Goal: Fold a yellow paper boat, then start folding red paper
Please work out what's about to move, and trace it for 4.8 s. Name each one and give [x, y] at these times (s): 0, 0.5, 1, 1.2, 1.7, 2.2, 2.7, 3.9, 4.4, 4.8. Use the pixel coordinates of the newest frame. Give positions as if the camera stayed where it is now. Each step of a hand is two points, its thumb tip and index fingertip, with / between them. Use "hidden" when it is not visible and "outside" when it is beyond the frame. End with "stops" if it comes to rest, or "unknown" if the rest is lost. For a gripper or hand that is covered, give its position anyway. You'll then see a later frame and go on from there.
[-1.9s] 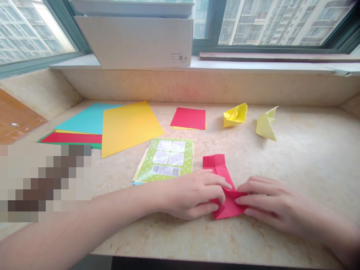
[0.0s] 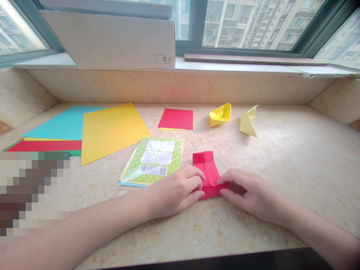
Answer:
left hand: [203, 195]/[201, 197] [204, 204]/[208, 192] [204, 205]/[200, 203] [202, 205]/[200, 200] [200, 204]/[200, 201] [202, 202]/[197, 202] [202, 199]/[209, 188] [203, 208]/[207, 209] [200, 212]/[209, 208] [199, 213]/[210, 209]
right hand: [223, 192]/[219, 189] [224, 193]/[224, 194] [224, 195]/[224, 197] [225, 195]/[224, 198] [225, 192]/[225, 198] [220, 197]/[229, 203] [219, 194]/[224, 199] [222, 205]/[218, 205] [213, 196]/[212, 198] [212, 199]/[212, 202]

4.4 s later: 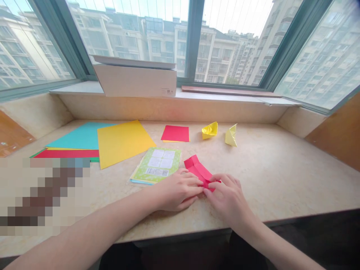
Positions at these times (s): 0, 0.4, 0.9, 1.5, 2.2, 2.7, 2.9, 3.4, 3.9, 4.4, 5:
left hand: [197, 199]/[203, 196] [196, 199]/[205, 197] [194, 198]/[202, 198] [195, 192]/[195, 189] [197, 190]/[195, 192] [197, 194]/[200, 185] [198, 190]/[198, 185] [199, 197]/[203, 195] [201, 197]/[202, 197] [198, 196]/[198, 192] [198, 196]/[200, 195]
right hand: [207, 188]/[206, 191] [206, 191]/[206, 195] [205, 188]/[204, 192] [199, 190]/[200, 193] [204, 185]/[206, 189] [202, 189]/[201, 194] [201, 188]/[202, 194] [204, 193]/[202, 196] [204, 190]/[207, 196] [202, 191]/[202, 193] [203, 193]/[204, 198]

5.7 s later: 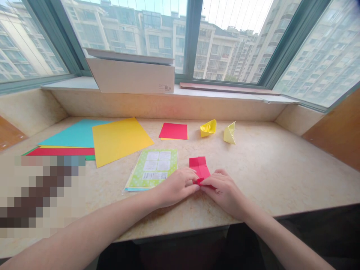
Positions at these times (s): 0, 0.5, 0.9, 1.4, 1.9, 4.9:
partly folded red paper: [201, 171] [202, 171] [200, 168] [195, 164] [194, 172] [192, 158]
left hand: [201, 188]/[202, 190] [200, 190]/[200, 191] [193, 182]/[194, 186] [193, 176]/[191, 181] [165, 181]/[166, 172] [190, 180]/[190, 174]
right hand: [202, 186]/[200, 189] [201, 188]/[200, 191] [198, 180]/[193, 181] [196, 172]/[193, 170] [196, 179]/[195, 180] unknown

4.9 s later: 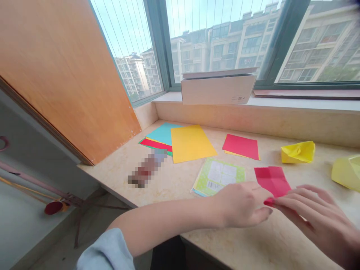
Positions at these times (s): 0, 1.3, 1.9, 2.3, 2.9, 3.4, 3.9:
partly folded red paper: [274, 186] [266, 194] [270, 207] [272, 211] [272, 213] [272, 213] [270, 211]
left hand: [269, 213]/[267, 205] [264, 202]/[265, 204] [264, 217]/[263, 224] [265, 225]/[262, 232] [264, 227]/[257, 232] stops

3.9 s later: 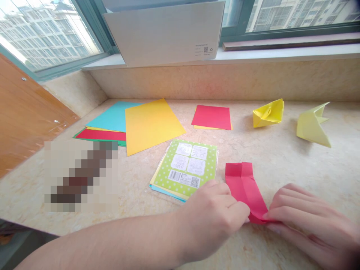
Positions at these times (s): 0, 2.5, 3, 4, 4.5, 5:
partly folded red paper: [246, 193] [247, 198] [250, 201] stops
left hand: [241, 215]/[234, 224] [249, 233]/[250, 230] [248, 230]/[254, 226] [247, 229]/[254, 224] [247, 229]/[254, 223] [259, 252]/[254, 223]
right hand: [269, 227]/[260, 225] [280, 254]/[267, 250] [278, 215]/[267, 215] [275, 215]/[264, 214] [275, 215]/[263, 212] [290, 256]/[270, 244]

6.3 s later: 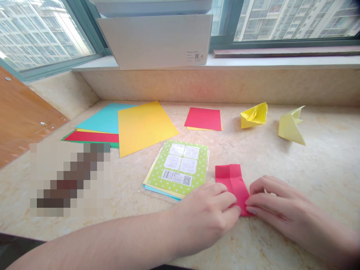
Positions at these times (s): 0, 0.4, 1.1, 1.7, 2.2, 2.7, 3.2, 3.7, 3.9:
left hand: [234, 215]/[236, 214] [235, 230]/[238, 221] unknown
right hand: [252, 207]/[252, 215] [253, 216]/[252, 222] [257, 216]/[254, 222] [257, 216]/[248, 215] [259, 212]/[243, 209] [265, 217]/[253, 226] [252, 214]/[249, 216] [251, 210]/[252, 215] [251, 210]/[249, 213]

